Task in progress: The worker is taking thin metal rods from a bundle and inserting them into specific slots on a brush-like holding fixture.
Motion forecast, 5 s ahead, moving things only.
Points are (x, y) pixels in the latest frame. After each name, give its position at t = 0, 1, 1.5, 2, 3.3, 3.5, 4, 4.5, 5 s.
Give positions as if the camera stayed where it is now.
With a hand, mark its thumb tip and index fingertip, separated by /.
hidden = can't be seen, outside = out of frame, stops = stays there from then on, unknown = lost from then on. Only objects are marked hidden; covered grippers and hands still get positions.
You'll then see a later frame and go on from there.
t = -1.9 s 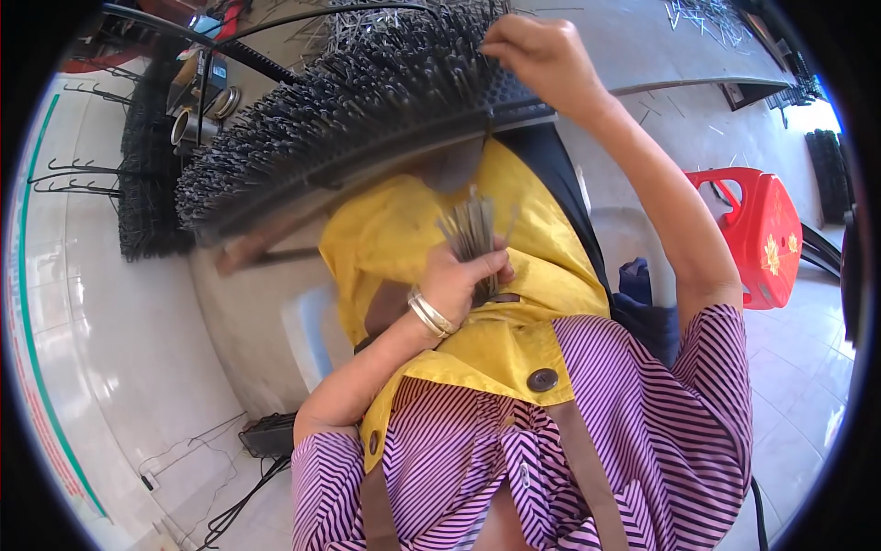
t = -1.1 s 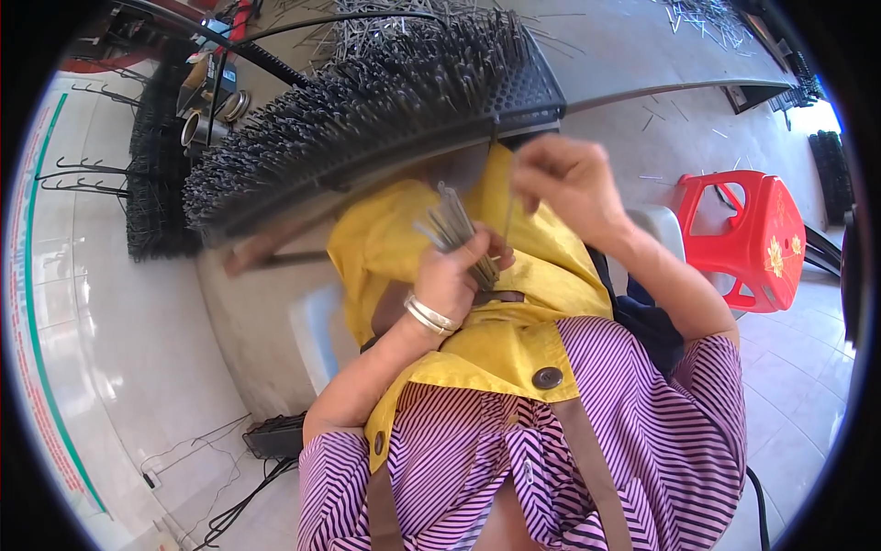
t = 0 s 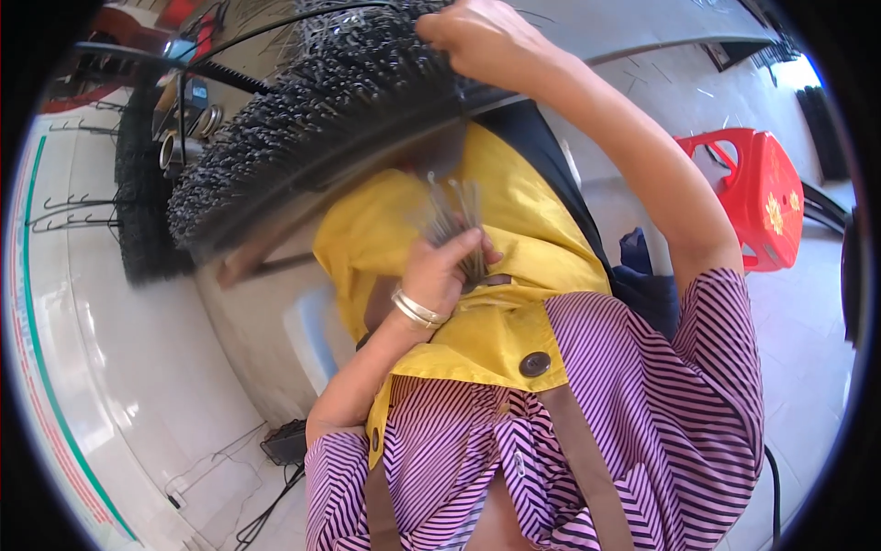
bundle of thin metal rods: (461, 234) (453, 227) (453, 230) (452, 228) (458, 202) (488, 229) (474, 208) (483, 213) (480, 181)
thin metal rod: hidden (483, 212) (484, 216) (506, 45) hidden hidden hidden hidden hidden
thin metal rod: hidden hidden hidden hidden (522, 58) (521, 9) (487, 14) (462, 32) (462, 49)
left hand: (475, 234)/(476, 223) (475, 233)/(480, 225) (476, 235)/(477, 224) (469, 227)/(471, 215) (483, 205)/(489, 196) (506, 242)/(513, 237) (487, 217)/(499, 219) (489, 220)/(503, 217) (495, 185)/(500, 190)
right hand: (446, 44)/(443, 35) (481, 186)/(483, 183) (491, 175)/(492, 173) (514, 27)/(519, 25) (552, 19)/(549, 13) outside outside (480, 22)/(474, 16) (485, 33)/(480, 27)

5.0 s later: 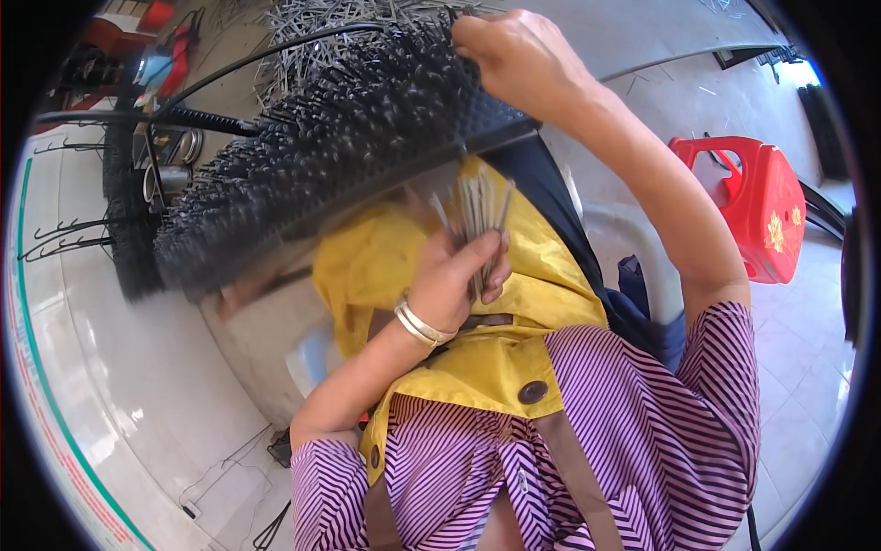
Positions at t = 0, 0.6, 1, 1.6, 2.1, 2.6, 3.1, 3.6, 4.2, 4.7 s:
bundle of thin metal rods: (478, 229) (467, 236) (450, 237) (451, 238) (440, 242) (466, 269) (465, 273) (463, 275) (464, 247) (453, 255)
thin metal rod: hidden (490, 212) (505, 200) hidden hidden hidden hidden hidden hidden hidden
thin metal rod: hidden hidden hidden hidden (496, 232) (503, 42) (489, 47) hidden hidden hidden
thin metal rod: hidden hidden hidden hidden hidden hidden hidden hidden (484, 229) (518, 139)
left hand: (493, 235)/(499, 236) (488, 233)/(493, 233) (466, 226)/(474, 236) (467, 235)/(466, 241) (457, 234)/(464, 241) (478, 279)/(482, 269) (477, 281)/(482, 271) (477, 282)/(480, 274) (480, 254)/(483, 244) (471, 255)/(474, 251)
right hand: (485, 57)/(479, 49) (499, 187)/(491, 174) (532, 140)/(527, 134) (518, 168)/(524, 164) (531, 166)/(521, 165) (549, 10)/(540, 3) (509, 13)/(507, 9) (480, 36)/(477, 30) (492, 210)/(488, 198) (566, 94)/(562, 90)

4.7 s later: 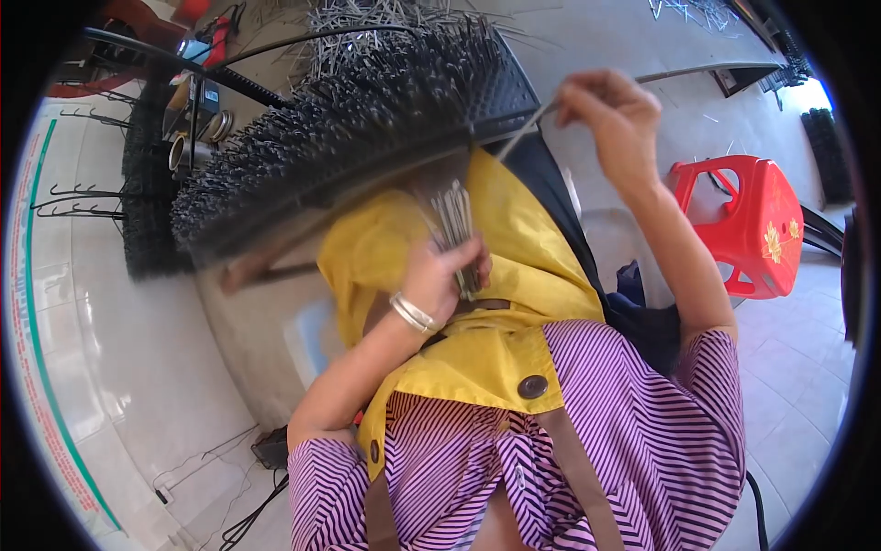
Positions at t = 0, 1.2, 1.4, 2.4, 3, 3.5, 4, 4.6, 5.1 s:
bundle of thin metal rods: (458, 240) (467, 255) (466, 255) (462, 256) (461, 259) (464, 257) (460, 258) stops
thin metal rod: (523, 131) (508, 56) (501, 61) hidden hidden hidden hidden hidden hidden
thin metal rod: hidden hidden hidden (523, 148) (492, 45) hidden hidden hidden hidden
thin metal rod: hidden hidden hidden hidden hidden hidden hidden (525, 47) (505, 44)
left hand: (476, 240)/(479, 239) (483, 265)/(485, 253) unknown
right hand: (565, 92)/(562, 89) (517, 41)/(515, 35) (512, 45)/(505, 38) (544, 111)/(541, 104) (512, 39)/(507, 33) (494, 54)/(492, 46) (494, 209)/(492, 204) (553, 37)/(557, 33) (505, 51)/(500, 44)

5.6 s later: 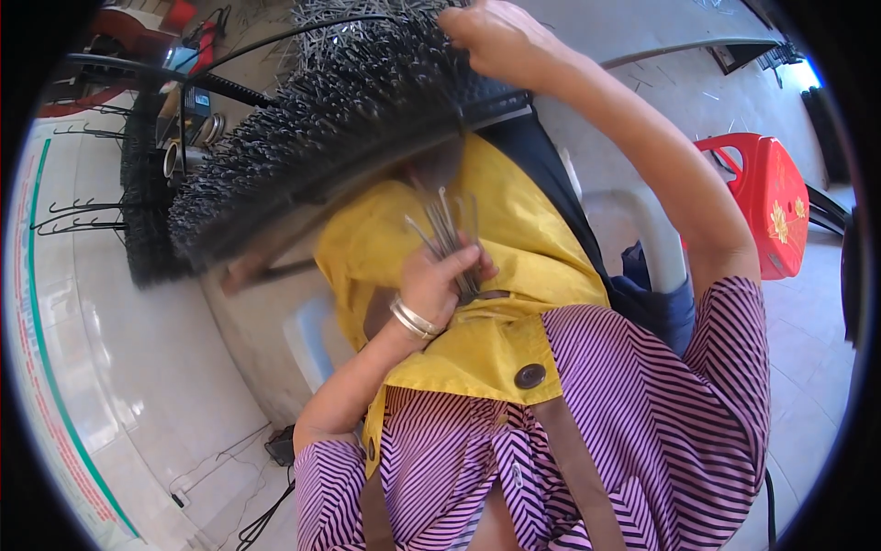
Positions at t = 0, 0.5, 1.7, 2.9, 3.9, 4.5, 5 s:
thin metal rod: hidden hidden hidden (480, 232) (455, 62) hidden hidden
right hand: (476, 48)/(470, 39) (473, 34)/(474, 29) (527, 24)/(528, 13) (474, 209)/(472, 205) (475, 41)/(464, 31) (473, 57)/(462, 52) (486, 104)/(479, 74)

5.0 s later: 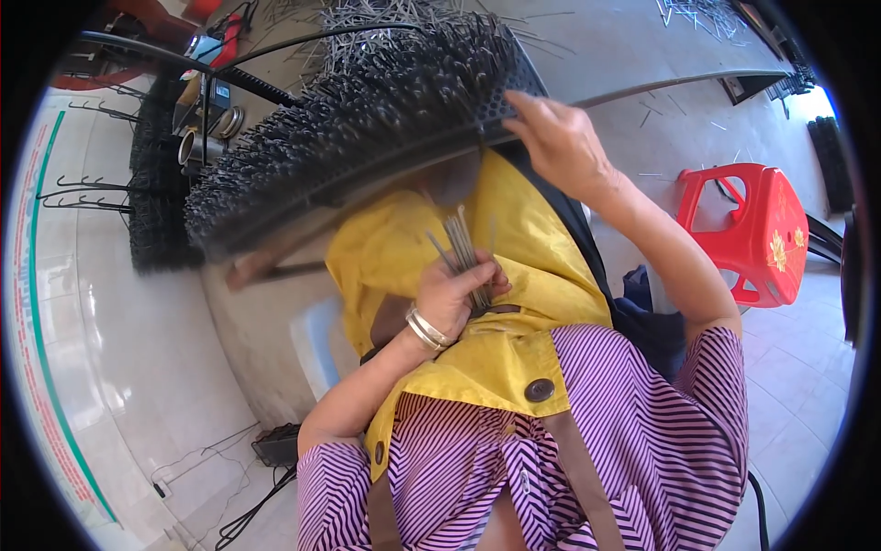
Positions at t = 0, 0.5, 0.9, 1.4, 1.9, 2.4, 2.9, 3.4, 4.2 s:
thin metal rod: hidden hidden hidden (508, 223) (512, 70) (491, 72) (496, 79) hidden hidden
left hand: (490, 266)/(488, 258) (488, 266)/(488, 260) (483, 263)/(486, 257) (475, 257)/(488, 258) (470, 258)/(482, 251) (486, 266)/(491, 253) (487, 269)/(492, 260) (482, 265)/(493, 258) (487, 261)/(498, 254)
right hand: (512, 123)/(509, 94) (489, 72)/(490, 65) (509, 127)/(508, 118) (517, 175)/(513, 173) (539, 47)/(533, 37) (500, 53)/(491, 44) (497, 46)/(494, 39) (500, 76)/(487, 70) unknown

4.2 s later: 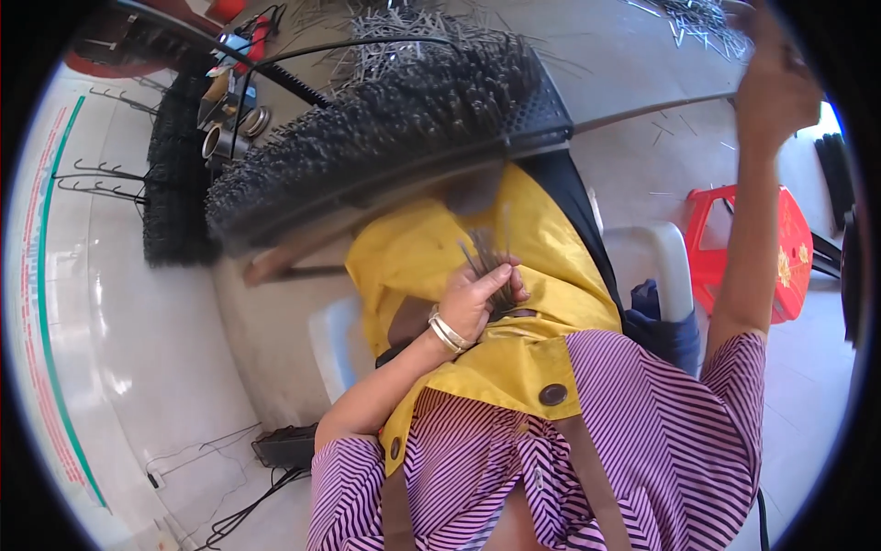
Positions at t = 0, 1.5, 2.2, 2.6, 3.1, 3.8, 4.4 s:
bundle of thin metal rods: (491, 270) (494, 272) (489, 267) (492, 264) (445, 258) (489, 265) (489, 273)
thin metal rod: hidden hidden hidden hidden (523, 216) (551, 86) hidden
left hand: (506, 269)/(516, 263) (509, 272)/(510, 268) (508, 272)/(512, 271) (512, 264)/(514, 261) (460, 239)/(467, 239) (504, 272)/(513, 264) (507, 277)/(509, 266)

